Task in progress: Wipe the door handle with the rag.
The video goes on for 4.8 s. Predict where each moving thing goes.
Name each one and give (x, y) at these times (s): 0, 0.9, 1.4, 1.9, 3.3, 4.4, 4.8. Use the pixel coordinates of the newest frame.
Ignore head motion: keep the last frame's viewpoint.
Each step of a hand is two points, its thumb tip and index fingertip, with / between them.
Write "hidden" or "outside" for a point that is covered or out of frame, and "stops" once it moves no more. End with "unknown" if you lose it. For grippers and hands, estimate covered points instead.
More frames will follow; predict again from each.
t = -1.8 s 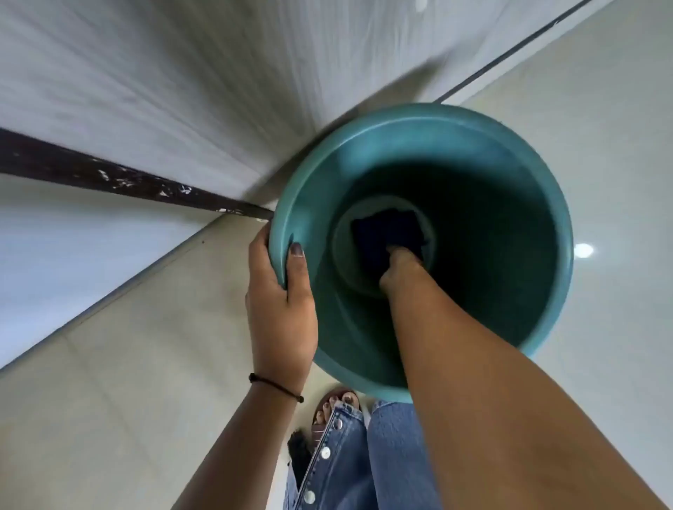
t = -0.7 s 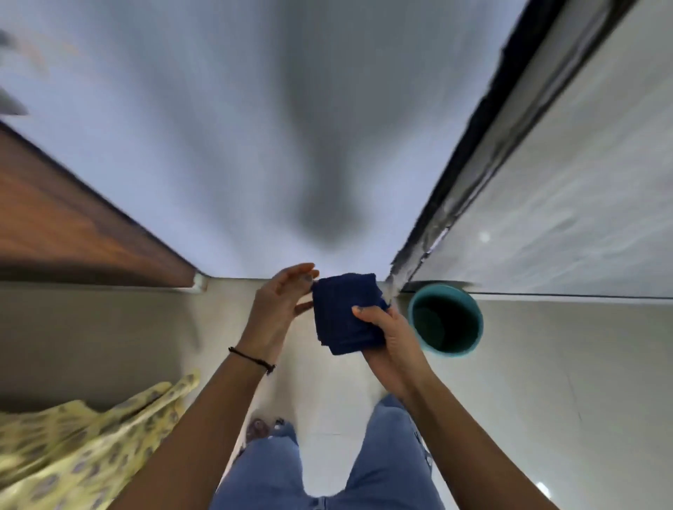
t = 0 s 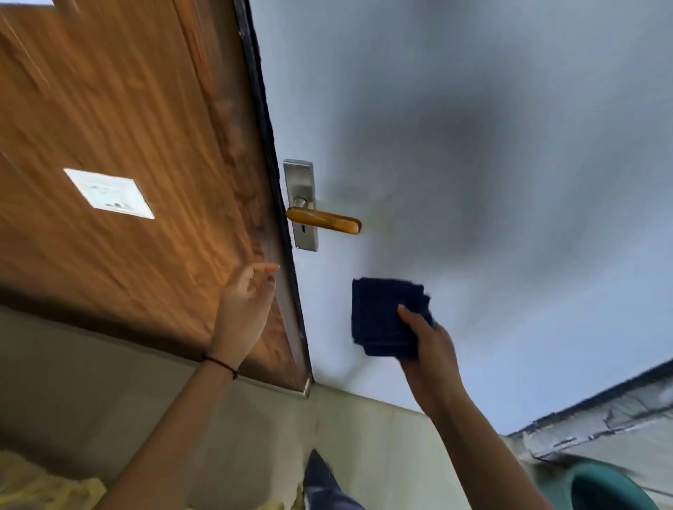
dark blue rag: (388, 317) (295, 211) (296, 219) (299, 219) (346, 236) (283, 229) (289, 228)
left hand: (271, 275)/(277, 263) (249, 193)/(219, 148) (254, 198)/(222, 151) (252, 199)/(222, 151) (249, 203)/(224, 155) stops
right hand: (399, 313)/(393, 300) (293, 225)/(301, 192) (301, 238)/(300, 201) (304, 240)/(304, 199) (345, 231)/(351, 226) (288, 229)/(293, 220) (294, 226)/(303, 218)

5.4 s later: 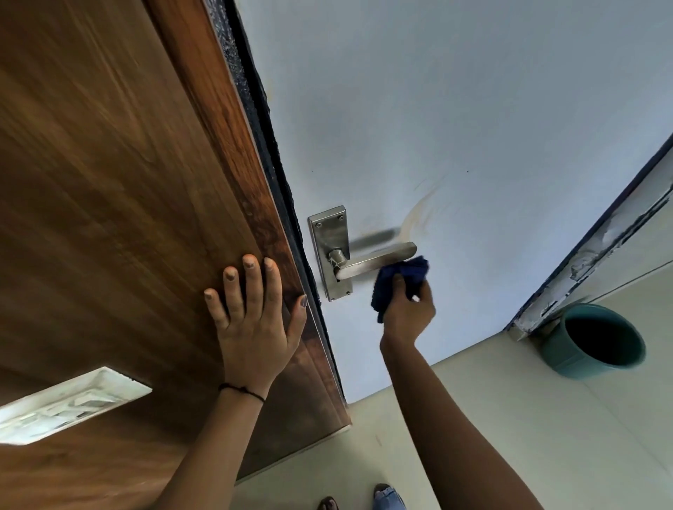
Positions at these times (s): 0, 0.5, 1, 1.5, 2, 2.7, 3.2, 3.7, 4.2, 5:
dark blue rag: (397, 284) (364, 284) (374, 250) (347, 249) (362, 251) (412, 261) (340, 305) (355, 261) (388, 252) (385, 276)
right hand: (396, 278)/(408, 274) (365, 290)/(371, 257) (388, 250)/(375, 247) (363, 251)/(346, 236) (371, 249)/(356, 236) (421, 271)/(406, 240) (349, 300)/(361, 280) (367, 268)/(356, 258) (394, 249)/(386, 252) (379, 279)/(412, 253)

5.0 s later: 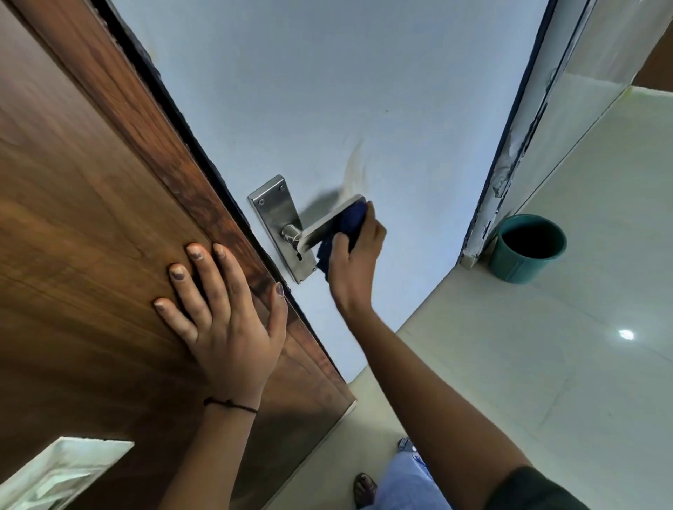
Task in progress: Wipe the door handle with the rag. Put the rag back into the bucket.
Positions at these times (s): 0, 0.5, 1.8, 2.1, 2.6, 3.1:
dark blue rag: (343, 233) (353, 225) (384, 210) (446, 240) (667, 182) (659, 152)
left hand: (270, 280)/(214, 244) (269, 278)/(211, 243) (269, 280)/(209, 243) (370, 247)/(325, 201) (663, 168)/(655, 165) (646, 140)/(632, 136)
right hand: (338, 237)/(360, 203) (349, 240)/(356, 213) (395, 217)/(378, 210) (450, 227)/(457, 204) outside/(661, 153) (667, 141)/(666, 136)

